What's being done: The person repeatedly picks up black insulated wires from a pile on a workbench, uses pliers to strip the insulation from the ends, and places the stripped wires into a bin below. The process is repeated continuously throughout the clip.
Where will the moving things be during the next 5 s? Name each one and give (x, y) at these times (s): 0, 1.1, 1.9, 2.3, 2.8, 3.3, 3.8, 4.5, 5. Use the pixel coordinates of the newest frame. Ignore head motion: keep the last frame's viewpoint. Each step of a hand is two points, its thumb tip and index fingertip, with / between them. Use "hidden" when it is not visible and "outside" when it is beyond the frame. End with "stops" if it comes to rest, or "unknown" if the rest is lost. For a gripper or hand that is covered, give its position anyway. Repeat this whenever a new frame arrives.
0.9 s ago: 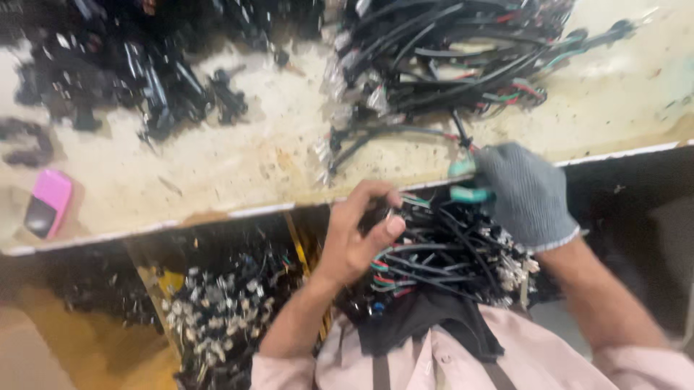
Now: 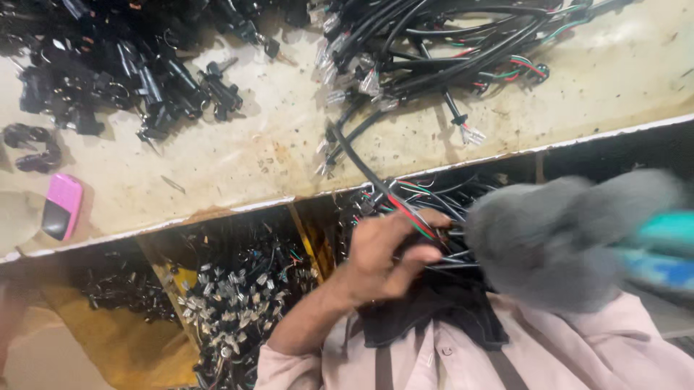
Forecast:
teal-handled pliers: (656, 251) (573, 163) (649, 236) (461, 105) (521, 86) (510, 165) (462, 271) (596, 152) (511, 137)
black cable with colored wires: hidden hidden (361, 175) (491, 272) hidden hidden hidden hidden hidden
black cable with colored wires: hidden hidden hidden (400, 95) (403, 116) (374, 151) (369, 151) (373, 176) hidden
black key switch barrel: hidden (415, 195) (426, 235) (376, 230) hidden hidden hidden hidden hidden
black key switch barrel: hidden hidden hidden hidden (232, 33) (364, 205) (400, 220) (422, 229) hidden
left hand: (437, 248)/(431, 217) (436, 207)/(442, 178) (429, 237)/(433, 208) (385, 244)/(387, 211) (266, 55)/(233, 16) (341, 212)/(377, 180) (410, 232)/(414, 196) (429, 243)/(424, 184) (303, 37)/(276, 16)
right hand: (494, 251)/(491, 223) (480, 151)/(483, 140) (500, 220)/(509, 224) (463, 114)/(476, 92) (483, 127)/(484, 102) (476, 178)/(481, 162) (432, 234)/(432, 223) (524, 160)/(505, 157) (506, 110)/(518, 107)

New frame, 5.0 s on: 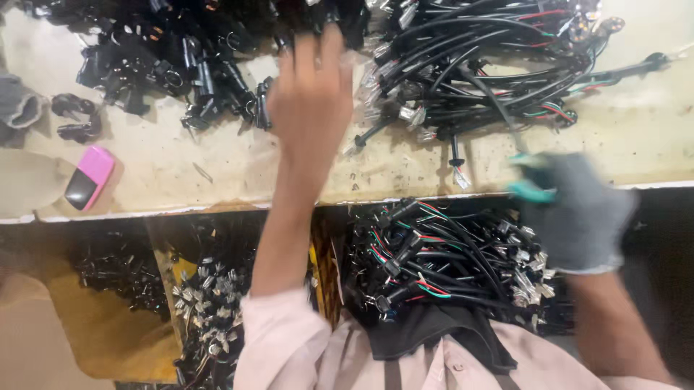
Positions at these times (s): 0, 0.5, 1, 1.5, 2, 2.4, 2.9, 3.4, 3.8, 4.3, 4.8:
teal-handled pliers: (531, 179) (545, 171) (492, 253) (572, 153) (554, 66) (478, 186) (499, 255) (631, 169) (551, 87) (449, 172) (523, 204)
black cable with colored wires: (493, 103) (504, 106) (460, 139) (458, 151) (478, 296) hidden hidden hidden hidden hidden hidden
black cable with colored wires: hidden hidden hidden hidden hidden (493, 107) (459, 132) (463, 139) (519, 304) hidden hidden
black cable with colored wires: hidden hidden hidden hidden hidden hidden hidden hidden hidden (457, 111) (471, 115)
black key switch barrel: hidden (297, 90) (429, 226) (427, 236) hidden hidden hidden hidden hidden hidden hidden
black key switch barrel: hidden hidden hidden hidden hidden (335, 49) (435, 214) (433, 226) hidden hidden hidden
black key switch barrel: hidden hidden hidden hidden hidden hidden hidden hidden hidden (268, 114) (253, 137)
left hand: (356, 62)/(336, 41) (315, 87)/(313, 72) (439, 226)/(445, 203) (442, 248)/(445, 208) (403, 263)/(413, 228) (352, 76)/(338, 58) (446, 221)/(451, 206) (445, 236)/(457, 208) (420, 292)/(435, 253) (277, 115)/(251, 95) (260, 148)/(256, 120)
right hand: (529, 154)/(541, 153) (504, 184)/(515, 150) (459, 238)/(457, 220) (510, 180)/(512, 183) (542, 80)/(565, 68) (496, 197)/(498, 174) (475, 246)/(474, 234) (523, 163)/(512, 154) (520, 97)/(517, 73) (473, 169)/(465, 127) (517, 174)/(515, 152)

